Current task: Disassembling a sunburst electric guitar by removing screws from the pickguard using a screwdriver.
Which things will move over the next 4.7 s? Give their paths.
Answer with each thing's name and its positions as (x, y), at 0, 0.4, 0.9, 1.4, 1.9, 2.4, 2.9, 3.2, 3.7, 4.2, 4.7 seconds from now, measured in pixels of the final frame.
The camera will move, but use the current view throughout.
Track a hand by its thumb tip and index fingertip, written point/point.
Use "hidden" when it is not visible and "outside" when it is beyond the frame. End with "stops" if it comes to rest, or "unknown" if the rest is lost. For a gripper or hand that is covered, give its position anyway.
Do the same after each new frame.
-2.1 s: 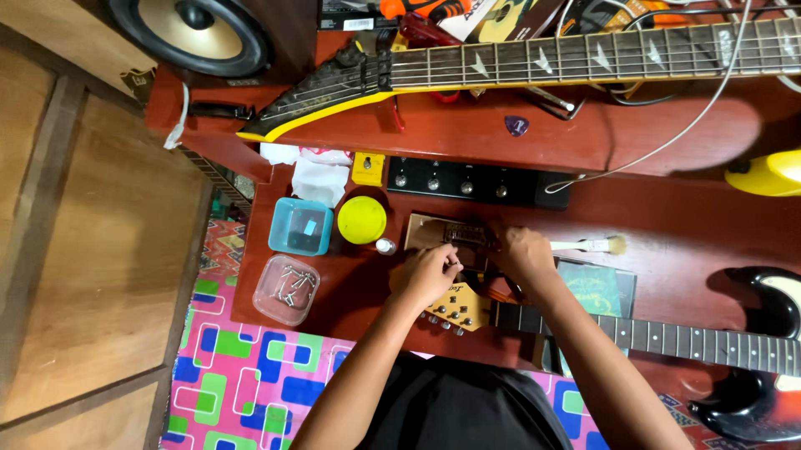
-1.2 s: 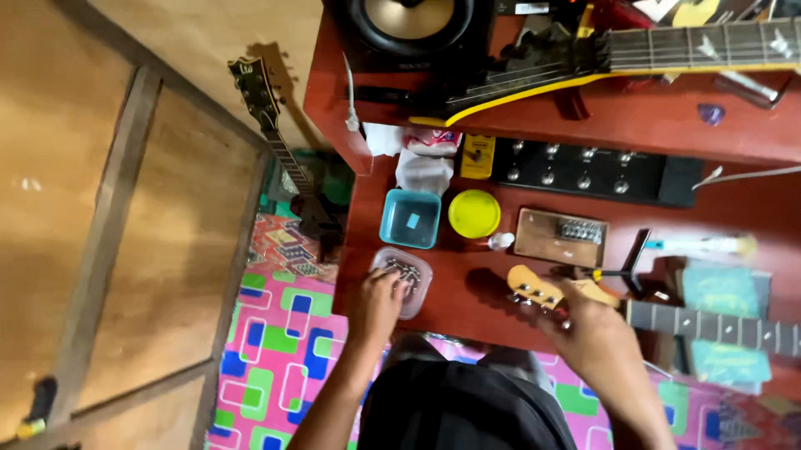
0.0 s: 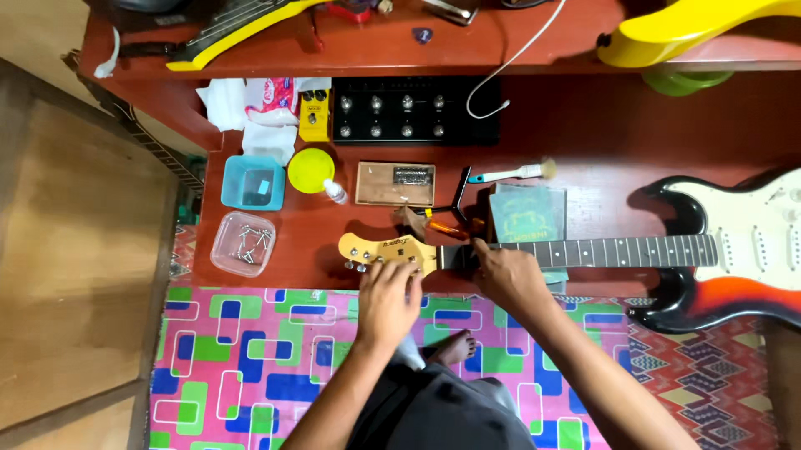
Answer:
red-handled screwdriver: hidden hidden hidden (643, 215) outside outside outside (793, 305) outside outside outside
crumpled brown rag: (409, 221) (387, 197) (385, 217) stops
translucent orange tool: (448, 230) (441, 222) (444, 197) (457, 182) stops
left hand: (422, 273)/(419, 269) (413, 230)/(406, 226) (390, 213)/(386, 211) (578, 239)/(572, 247) (784, 287)/(770, 280) (724, 276)/(719, 271) (704, 278)/(711, 266) (733, 310)/(740, 286) (790, 283)/(796, 273) outside outside
right hand: (477, 274)/(480, 252) (460, 228)/(476, 225) (453, 198)/(474, 190) (657, 190)/(640, 206) outside/(791, 297) outside outside (784, 295)/(763, 304) outside outside outside

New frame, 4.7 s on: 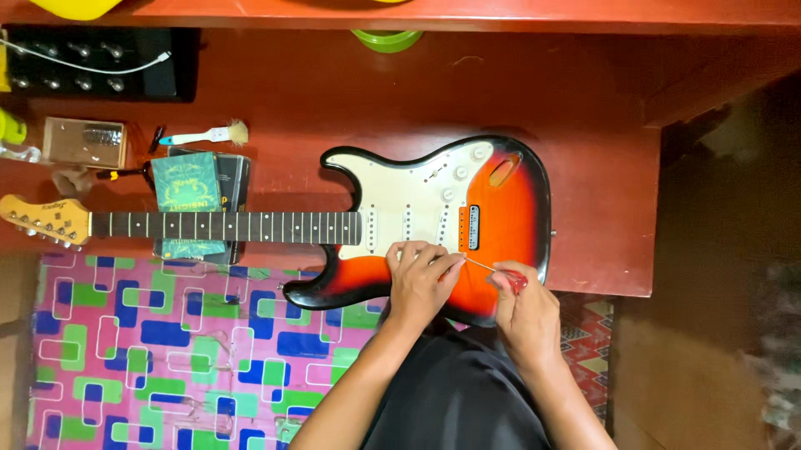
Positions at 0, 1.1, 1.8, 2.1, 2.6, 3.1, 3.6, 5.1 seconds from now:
red-handled screwdriver: (503, 275) (501, 258) (495, 268) (483, 263) (487, 262) (481, 253) (490, 255) (499, 263)
left hand: (459, 262)/(461, 261) (483, 255)/(511, 242) (460, 260)/(463, 259) (459, 246)/(473, 225) (492, 275)/(487, 243) (501, 258)/(483, 248) (507, 265)/(502, 241) (465, 262)/(467, 257)
right hand: (496, 277)/(497, 268) (492, 257)/(498, 258) (484, 268)/(490, 263) (473, 265)/(469, 248) (483, 274)/(491, 252) (471, 272)/(476, 244) (484, 267)/(483, 254) (490, 272)/(516, 240)

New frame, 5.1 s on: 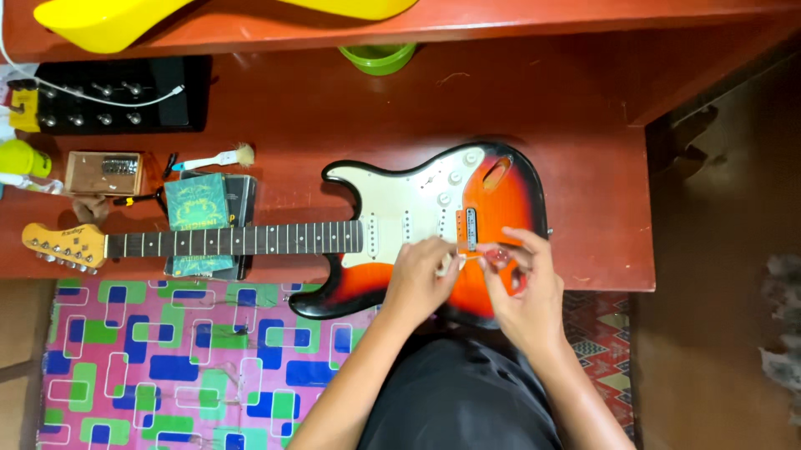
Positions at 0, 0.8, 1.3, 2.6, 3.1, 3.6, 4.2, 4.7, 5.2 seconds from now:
red-handled screwdriver: (491, 255) (491, 248) (360, 192) (301, 165) (308, 170) (304, 164) (310, 157) (294, 150) (295, 137)
left hand: (461, 261)/(462, 256) (440, 249)/(439, 249) (240, 222)/(235, 216) (206, 214)/(195, 209) (207, 217)/(194, 206) (212, 223)/(193, 205) (207, 162)/(210, 146) (284, 151)/(280, 131) (303, 144)/(303, 128)
right hand: (484, 265)/(504, 231) (488, 247)/(480, 244) (361, 187)/(362, 185) (294, 155)/(308, 159) (304, 161)/(314, 163) (295, 153)/(309, 158) (304, 149)/(305, 141) (311, 170)/(314, 149) (366, 170)/(381, 174)

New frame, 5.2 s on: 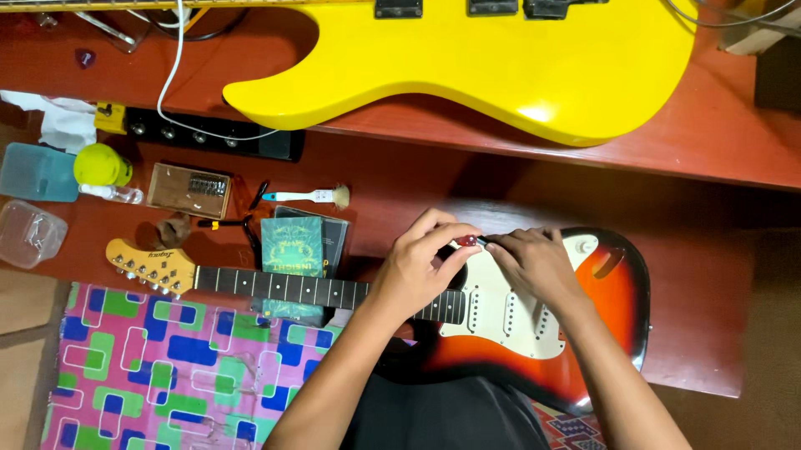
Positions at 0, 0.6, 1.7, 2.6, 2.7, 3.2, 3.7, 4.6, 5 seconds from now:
red-handled screwdriver: (466, 241) (456, 265) (450, 260) (446, 261) (448, 255) (449, 258) (455, 259) (462, 251) (469, 250)
left hand: (473, 249)/(477, 235) (465, 269)/(466, 256) (447, 273)/(448, 255) (451, 273)/(447, 248) (452, 265)/(452, 248) (455, 273)/(445, 259) (463, 271)/(453, 243) (434, 253)/(439, 250) (436, 256)/(436, 253)
right hand: (487, 245)/(491, 242) (486, 265)/(487, 257) (439, 264)/(445, 247) (442, 261)/(442, 253) (456, 253)/(456, 226) (453, 257)/(446, 241) (451, 257)/(450, 244) (463, 253)/(466, 242) (469, 253)/(485, 229)

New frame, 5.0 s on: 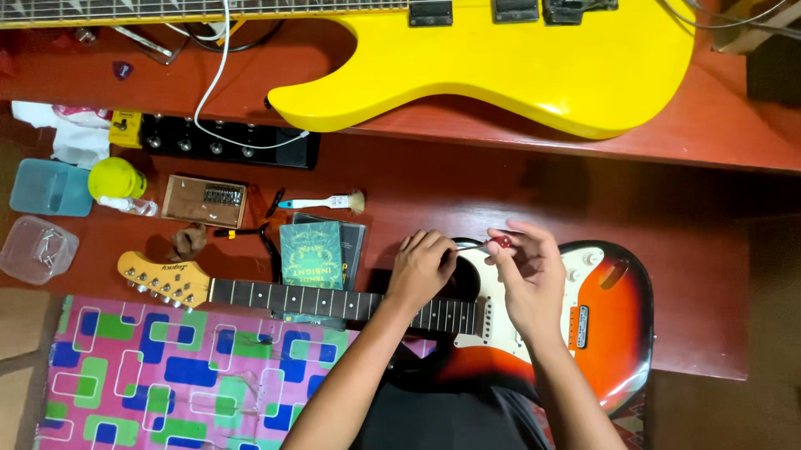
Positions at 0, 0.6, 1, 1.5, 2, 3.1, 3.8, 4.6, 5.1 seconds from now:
red-handled screwdriver: (493, 244) (501, 237) (516, 268) (445, 299) (477, 337) (529, 372) (608, 383) (502, 371) (488, 376)
left hand: (453, 256)/(453, 252) (457, 253)/(454, 251) (456, 277)/(456, 277) (316, 258)/(307, 262) (320, 254)/(314, 253) (469, 357)/(469, 347) (538, 368)/(536, 366) (459, 350)/(459, 348) (453, 349)/(454, 348)
right hand: (494, 247)/(508, 223) (502, 236)/(505, 216) (520, 267)/(520, 248) (462, 296)/(466, 280) (493, 339)/(501, 326) (537, 372)/(528, 368) (616, 383)/(587, 373) (496, 372)/(492, 360) (479, 370)/(480, 363)

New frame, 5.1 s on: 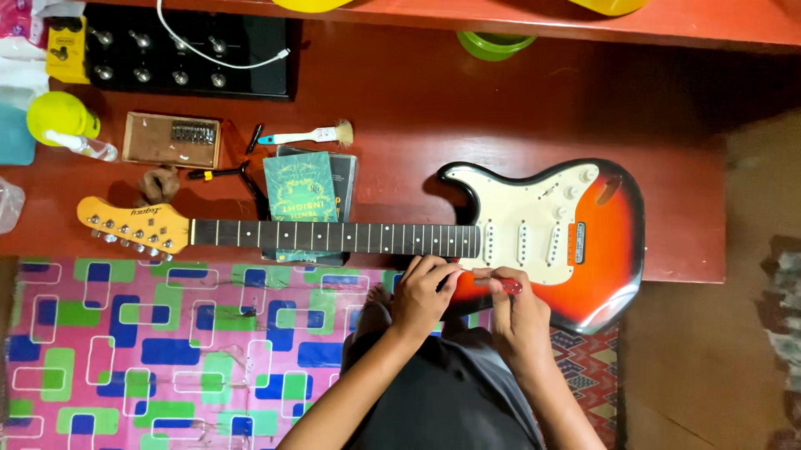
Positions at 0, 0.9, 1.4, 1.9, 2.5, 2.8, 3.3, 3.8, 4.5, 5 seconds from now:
red-handled screwdriver: (501, 284) (504, 281) (503, 277) (494, 278) (501, 264) (510, 266) (496, 250) (500, 246) (504, 263) (496, 257)
left hand: (458, 271)/(459, 269) (457, 271)/(461, 269) (455, 273)/(462, 269) (482, 278)/(512, 272) (524, 281)/(531, 255) (528, 272)/(519, 254) (519, 252)/(516, 236) (523, 258)/(530, 239) (524, 274)/(534, 249) (506, 262)/(516, 249)
right hand: (491, 278)/(491, 273) (499, 278)/(496, 276) (498, 272)/(493, 270) (486, 273)/(484, 272) (496, 272)/(497, 252) (489, 270)/(490, 267) (488, 259)/(486, 249) (497, 254)/(496, 240) (491, 269)/(498, 258) (501, 267)/(511, 238)

